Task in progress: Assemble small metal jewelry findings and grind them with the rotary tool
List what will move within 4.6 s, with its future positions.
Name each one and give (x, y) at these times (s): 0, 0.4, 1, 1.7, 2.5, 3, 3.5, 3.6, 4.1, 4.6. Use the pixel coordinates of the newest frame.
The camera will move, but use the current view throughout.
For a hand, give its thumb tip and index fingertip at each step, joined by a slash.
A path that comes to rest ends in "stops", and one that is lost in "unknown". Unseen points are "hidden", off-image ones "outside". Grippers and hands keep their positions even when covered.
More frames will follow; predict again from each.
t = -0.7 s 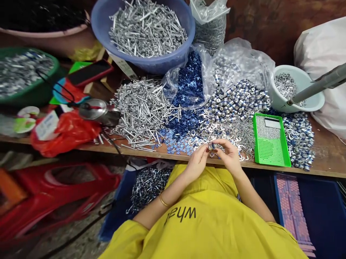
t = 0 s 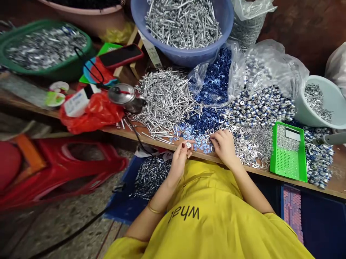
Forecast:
small silver and blue metal assembly: (188, 145) (190, 144) (204, 151) (224, 161) (224, 160) (220, 174) (220, 149) (223, 148) (217, 152) (207, 142)
left hand: (186, 144)/(195, 143) (190, 144)/(195, 138) (203, 152)/(209, 146) (226, 159)/(229, 160) (223, 156)/(224, 162) (225, 169)/(223, 174) (220, 146)/(223, 147) (223, 145)/(226, 146) (217, 150)/(219, 151) (208, 141)/(211, 140)
right hand: (210, 139)/(209, 139) (204, 141)/(202, 142) (208, 154)/(208, 152) (224, 164)/(223, 163) (235, 152)/(233, 154) (229, 167)/(225, 167) (244, 137)/(241, 137) (240, 146)/(236, 146) (226, 145)/(223, 145) (237, 133)/(235, 133)

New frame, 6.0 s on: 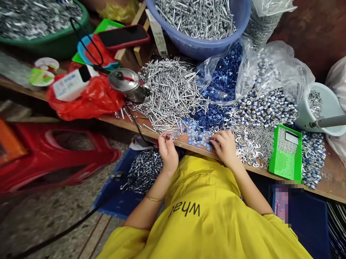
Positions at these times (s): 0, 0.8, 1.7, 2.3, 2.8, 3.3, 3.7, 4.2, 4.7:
gray rotary tool: (332, 122) (332, 122) (332, 122) (332, 122) outside (341, 163) (338, 161) (337, 162) outside
small silver and blue metal assembly: (170, 137) (210, 138) (202, 141) (224, 158) (253, 158) (255, 154) (253, 152) (249, 153) (266, 162)
left hand: (167, 137)/(172, 135) (213, 134)/(215, 138) (201, 141)/(206, 142) (224, 160)/(229, 159) (254, 158)/(253, 161) (258, 152)/(255, 157) (256, 151)/(254, 156) (251, 152)/(249, 157) (269, 161)/(266, 167)
right hand: (212, 140)/(210, 138) (219, 150)/(215, 151) (216, 149)/(217, 147) (226, 163)/(228, 162) outside (334, 155)/(317, 151) (329, 154)/(315, 151) (328, 154)/(313, 152) outside

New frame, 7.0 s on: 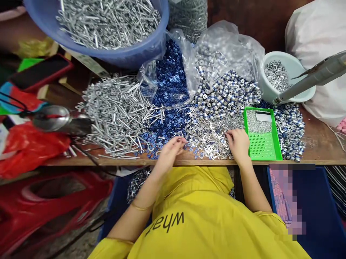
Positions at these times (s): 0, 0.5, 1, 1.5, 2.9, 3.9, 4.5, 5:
small silver and blue metal assembly: (182, 141) (215, 135) (217, 129) (210, 143) (190, 166) (163, 164) (187, 162) (184, 150)
left hand: (182, 140)/(186, 142) (215, 137)/(219, 134) (217, 131)/(218, 131) (205, 147)/(211, 146) (192, 166)/(195, 165) unknown
right hand: (228, 135)/(228, 134) (227, 132)/(225, 133) (233, 134)/(229, 133) (220, 145)/(213, 142) (194, 170)/(191, 164) (173, 169)/(161, 168) (190, 157)/(191, 157) (205, 139)/(204, 138)

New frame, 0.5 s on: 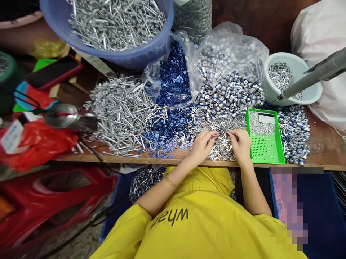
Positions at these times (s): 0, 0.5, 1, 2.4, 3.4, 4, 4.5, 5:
small silver and blue metal assembly: (216, 135) (218, 130) (211, 143) (190, 166) (164, 162) (187, 161) (185, 150) (183, 150)
left hand: (216, 137)/(220, 134) (218, 131)/(219, 131) (205, 147)/(212, 146) (192, 165)/(196, 164) unknown
right hand: (228, 133)/(226, 134) (234, 135)/(230, 133) (220, 146)/(213, 142) (194, 170)/(191, 164) (173, 168)/(162, 167) (190, 157)/(191, 156) (206, 139)/(205, 138) (201, 141)/(206, 143)

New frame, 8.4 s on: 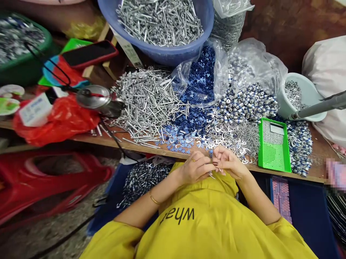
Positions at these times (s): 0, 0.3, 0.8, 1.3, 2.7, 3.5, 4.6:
small silver and blue metal assembly: (212, 161) (203, 151) (204, 141) (201, 148) (168, 148) (173, 148) (170, 148)
left hand: (210, 173)/(212, 169) (203, 153)/(208, 152) (202, 142)/(207, 140) (197, 148)/(202, 145) (166, 149)/(173, 147) (172, 149)/(178, 147) (168, 149)/(175, 147)
right hand: (215, 164)/(215, 158) (220, 130)/(219, 131) (221, 141)/(219, 139) (207, 157)/(204, 155) (206, 133)/(206, 130) (197, 152)/(194, 148) (195, 146)/(197, 147)

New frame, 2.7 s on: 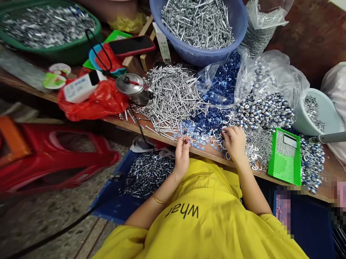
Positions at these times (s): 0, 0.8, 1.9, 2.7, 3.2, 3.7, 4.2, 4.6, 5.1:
gray rotary tool: (334, 137) (334, 137) (334, 137) (334, 137) (334, 137) (334, 137) (334, 137) outside (342, 166)
small silver and blue metal assembly: (187, 141) (192, 142) (189, 141) (190, 143) (193, 142) (214, 157) (240, 164) (251, 155) (255, 157)
left hand: (187, 142)/(191, 141) (192, 143)/(196, 142) (188, 142)/(193, 142) (189, 143)/(193, 142) (192, 143)/(196, 142) (212, 157)/(218, 157) (243, 163)/(244, 166) (254, 155)/(253, 159) (258, 156)/(256, 161)
right hand: (222, 133)/(221, 131) (210, 150)/(208, 146) (209, 144)/(210, 146) (201, 168)/(201, 168) (209, 148)/(210, 146) (219, 163)/(221, 157) (288, 152)/(299, 143) outside/(339, 141) (324, 159)/(313, 158)

